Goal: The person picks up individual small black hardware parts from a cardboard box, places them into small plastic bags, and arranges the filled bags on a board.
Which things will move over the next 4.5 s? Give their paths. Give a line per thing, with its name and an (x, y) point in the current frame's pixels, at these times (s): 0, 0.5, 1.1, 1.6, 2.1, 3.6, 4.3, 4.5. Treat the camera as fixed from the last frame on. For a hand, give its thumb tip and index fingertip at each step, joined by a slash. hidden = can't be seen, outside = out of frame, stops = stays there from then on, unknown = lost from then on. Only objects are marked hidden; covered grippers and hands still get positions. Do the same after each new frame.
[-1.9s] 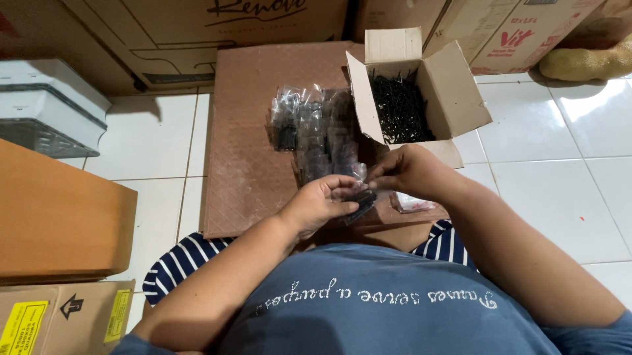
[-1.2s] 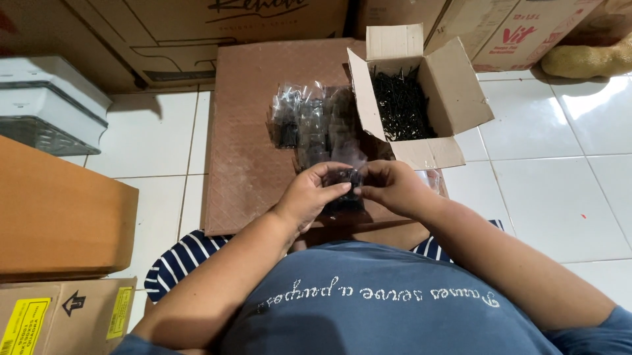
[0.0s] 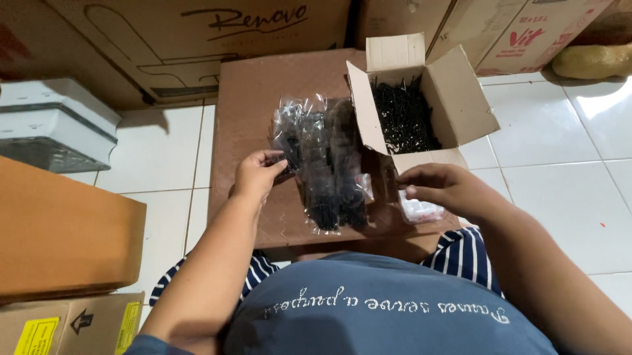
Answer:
small clear plastic bag: hidden hidden hidden hidden (366, 169) (360, 183) (355, 216) (354, 218)
left hand: (283, 161)/(275, 151) (287, 162)/(282, 156) (292, 176)/(281, 166) (298, 181)/(292, 169) (368, 192)/(358, 148) (363, 204)/(354, 174) (354, 203)/(359, 207) (355, 204)/(359, 205)
right hand: (406, 189)/(397, 178) (456, 215)/(447, 211) (403, 213)/(403, 199) (391, 201)/(381, 177) (390, 179)/(389, 164) (382, 179)/(382, 173) (367, 205)/(365, 193) (370, 206)/(368, 198)

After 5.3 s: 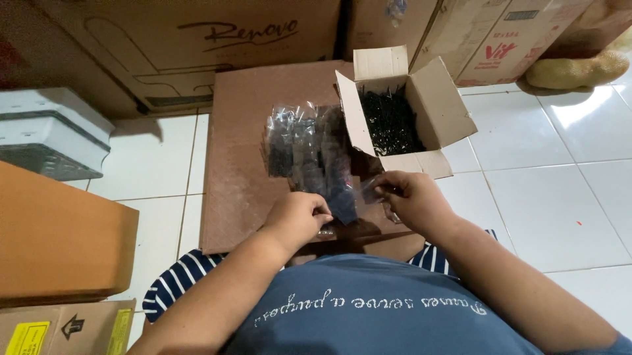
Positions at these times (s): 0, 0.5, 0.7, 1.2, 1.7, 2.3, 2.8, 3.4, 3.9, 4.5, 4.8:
small clear plastic bag: (363, 194) (338, 215) (339, 219) (338, 223) (338, 217) (336, 202) (329, 204) stops
left hand: (328, 219)/(329, 215) (345, 232)/(348, 211) (346, 231)/(352, 217) (348, 235)/(351, 222) (349, 232)/(346, 215) (339, 223)/(337, 210) (329, 224)/(326, 211) stops
right hand: (377, 196)/(371, 189) (344, 228)/(336, 223) (342, 233)/(334, 223) (341, 230)/(334, 228) (343, 224)/(339, 222) (362, 197)/(356, 179) (394, 141)/(404, 125) (388, 147)/(392, 140) (386, 149)/(386, 136) (392, 145)/(389, 142) (393, 143)/(389, 137)

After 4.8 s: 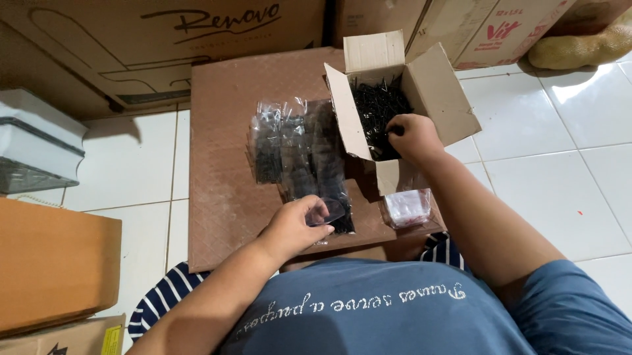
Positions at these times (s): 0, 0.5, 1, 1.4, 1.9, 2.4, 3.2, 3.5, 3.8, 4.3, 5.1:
small clear plastic bag: (327, 210) (327, 209) (326, 207) (332, 219) (336, 201) (342, 194) (342, 188) (340, 192) (342, 194) (332, 189) (326, 191)
few small black pins: (394, 131) (396, 133) (372, 168) (340, 215) (346, 199) (352, 192) (353, 186) (344, 194) (338, 203) hidden hidden
left hand: (330, 232)/(326, 218) (331, 232)/(326, 217) (334, 225)/(330, 208) (347, 238)/(341, 221) (333, 203)/(343, 186) (333, 195)/(346, 181) (330, 188)/(343, 175) (329, 190)/(342, 178) (333, 189)/(346, 179) (324, 190)/(335, 177) (319, 189)/(331, 179)
right hand: (392, 135)/(388, 127) (397, 138)/(391, 131) (377, 173)/(371, 161) (346, 219)/(335, 211) (356, 200)/(352, 194) (360, 189)/(358, 178) (370, 180)/(366, 176) (376, 192)/(362, 180) (361, 207)/(347, 197) (400, 130)/(398, 119) (378, 137)/(382, 132)

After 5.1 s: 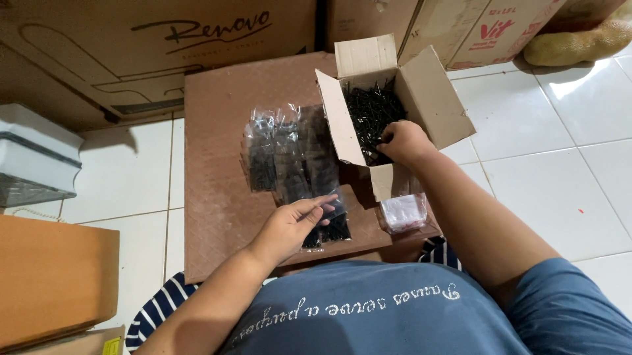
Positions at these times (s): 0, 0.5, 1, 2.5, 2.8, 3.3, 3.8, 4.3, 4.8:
small clear plastic bag: (327, 208) (327, 206) (326, 202) (323, 189) (329, 191) (337, 182) (342, 188) (340, 183) (345, 184)
few small black pins: hidden hidden hidden (319, 208) (324, 210) (333, 200) (335, 207) (333, 198) (337, 199)
few small black pins: hidden hidden (388, 130) (393, 153) (377, 169) (354, 171) (356, 172) (362, 170) (368, 168)
left hand: (320, 207)/(332, 196) (319, 209)/(330, 197) (316, 204)/(329, 191) (309, 193)/(322, 176) (319, 194)/(330, 181) (330, 182)/(340, 172) (331, 183)/(344, 174) (324, 183)/(335, 170) (329, 186)/(339, 170)
right hand: (380, 147)/(383, 141) (384, 142)/(387, 134) (387, 133)/(387, 119) (395, 143)/(392, 137) (383, 154)/(380, 146) (353, 167)/(363, 157) (357, 176)/(356, 181) (420, 162)/(390, 157) (368, 171)/(378, 150)

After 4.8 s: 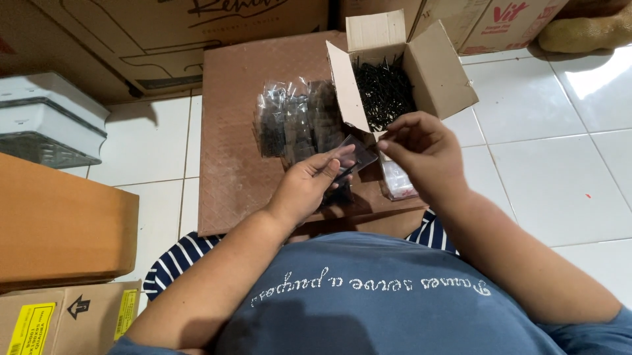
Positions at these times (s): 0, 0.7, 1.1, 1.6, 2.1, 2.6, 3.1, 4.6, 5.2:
small clear plastic bag: (354, 159) (358, 175) (360, 175) (357, 175) (354, 167) (342, 150) (326, 148) (324, 143) (321, 142)
few small black pins: (376, 144) (364, 184) (363, 185) (353, 185) (348, 178) (331, 164) (318, 161) (315, 156) (314, 154)
left hand: (338, 159)/(348, 146) (351, 168)/(363, 158) (345, 183)/(355, 158) (349, 193)/(358, 159) (334, 160)/(348, 154) (307, 148)/(321, 141) (295, 147)/(309, 140) (291, 142)/(305, 134) (289, 141)/(302, 133)
right hand: (376, 147)/(387, 126) (368, 187)/(360, 176) (380, 189)/(374, 179) (376, 183)/(373, 175) (373, 171)/(366, 156) (402, 108)/(404, 103) (378, 115)/(388, 98) (383, 105)/(381, 101) (387, 100)/(385, 98)

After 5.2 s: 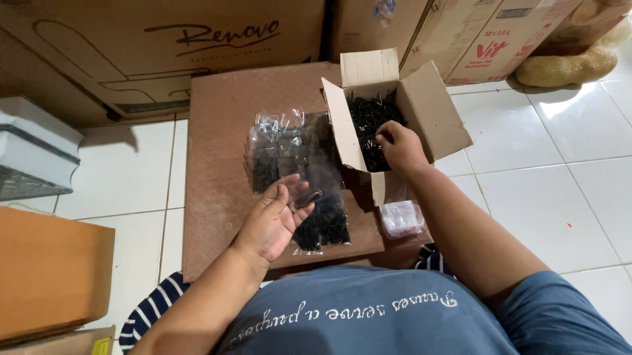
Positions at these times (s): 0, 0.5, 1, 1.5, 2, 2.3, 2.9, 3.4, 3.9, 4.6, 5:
small clear plastic bag: (316, 185) (324, 177) (335, 181) (335, 177) (335, 175) (340, 178) (340, 183) (339, 185) stops
few small black pins: (308, 198) (313, 193) (329, 193) (322, 192) (322, 191) (327, 194) (335, 196) (326, 198) (332, 199) (344, 199) (342, 201)
few small black pins: (378, 139) (389, 144) (359, 170) (392, 151) (380, 166) (369, 176) (359, 179) (389, 174) (361, 188) (349, 192) (344, 193)
left hand: (282, 185)/(295, 175) (285, 180)/(299, 169) (306, 176)/(319, 167) (298, 177)/(312, 165) (297, 175)/(310, 164) (305, 175)/(319, 166) (315, 177)/(329, 168) (305, 176)/(319, 165) (311, 175)/(326, 165) (334, 199)/(332, 168) (336, 199)/(341, 183)
right hand: (380, 138)/(378, 135) (385, 145)/(393, 135) (354, 177)/(362, 166) (396, 152)/(392, 144) (387, 172)/(384, 159) (373, 179)/(375, 170) (364, 181)/(367, 172) (394, 175)/(378, 173) (362, 197)/(370, 183) (363, 197)/(360, 188) (358, 200)/(354, 191)

